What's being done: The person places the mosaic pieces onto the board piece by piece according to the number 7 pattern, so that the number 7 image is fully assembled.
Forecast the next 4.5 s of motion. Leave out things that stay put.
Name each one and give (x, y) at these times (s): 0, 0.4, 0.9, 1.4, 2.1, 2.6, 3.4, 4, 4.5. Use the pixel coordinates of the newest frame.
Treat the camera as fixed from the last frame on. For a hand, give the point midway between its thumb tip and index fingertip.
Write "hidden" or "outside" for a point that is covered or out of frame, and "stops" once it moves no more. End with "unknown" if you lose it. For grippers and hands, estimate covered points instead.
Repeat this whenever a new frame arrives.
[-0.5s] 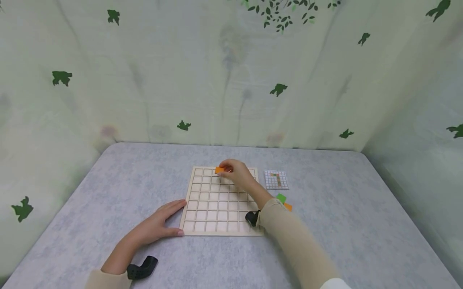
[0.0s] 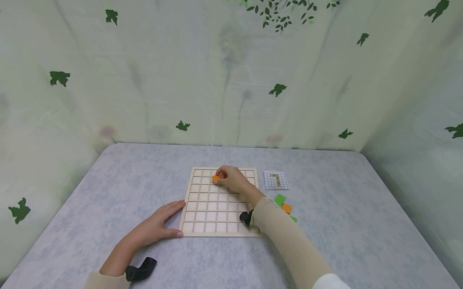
green square tile: (280, 199) (280, 199) (280, 199) (280, 199) (280, 199) (280, 199) (279, 195) (248, 170) (227, 170)
right hand: (208, 179) (209, 179) (209, 180) (211, 174) (266, 184) (272, 197) (271, 195) (242, 170) (222, 169)

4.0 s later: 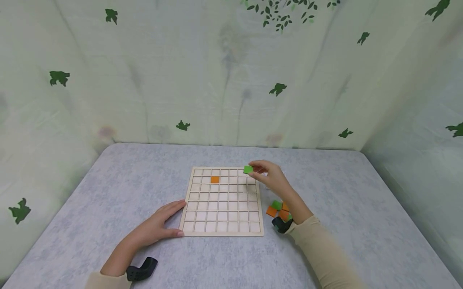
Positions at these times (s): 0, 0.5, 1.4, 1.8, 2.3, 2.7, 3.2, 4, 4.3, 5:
green square tile: (248, 169) (227, 170) (224, 180) stops
orange square tile: (272, 211) (272, 211) (272, 211) (272, 211) (272, 211) (272, 211) (272, 213) (262, 193) (242, 174) (235, 179)
right hand: (242, 170) (222, 169) (217, 180) (220, 172) (252, 176) (264, 202) (263, 214) (252, 194) (234, 176) (225, 178)

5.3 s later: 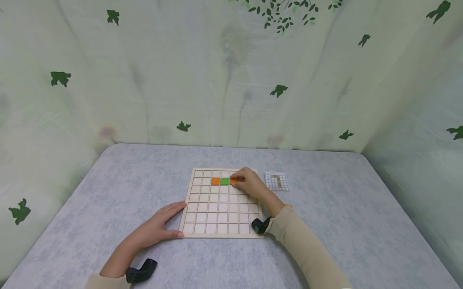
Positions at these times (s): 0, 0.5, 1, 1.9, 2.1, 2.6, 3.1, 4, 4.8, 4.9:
green square tile: (277, 208) (277, 208) (277, 208) (275, 204) (267, 194) (237, 175) (234, 187) stops
right hand: (224, 180) (229, 174) (259, 188) (265, 203) (258, 195) (229, 176) (225, 187) (234, 177) (281, 206) (281, 208)

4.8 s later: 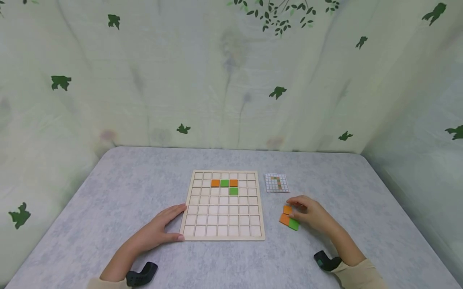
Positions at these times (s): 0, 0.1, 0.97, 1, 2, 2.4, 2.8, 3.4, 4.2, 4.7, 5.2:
orange square tile: (287, 210) (288, 210) (255, 191) (252, 191) (233, 200) stops
green square tile: (294, 225) (294, 225) (294, 225) (294, 225) (294, 225) (294, 225) (294, 225) (294, 225) (285, 216) (252, 207) (234, 209)
right hand: (281, 207) (281, 209) (249, 191) (247, 191) (227, 200) (228, 198) (247, 193) (281, 216) (278, 217) (245, 207) (227, 208)

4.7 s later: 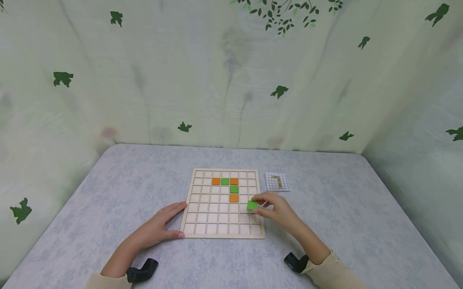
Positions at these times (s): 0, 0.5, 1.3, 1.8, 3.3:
green square tile: (252, 206) (235, 207) stops
orange square tile: (285, 218) (285, 218) (285, 218) (285, 218) (234, 216)
right hand: (245, 205) (228, 207) (246, 199) (272, 213) (225, 218)

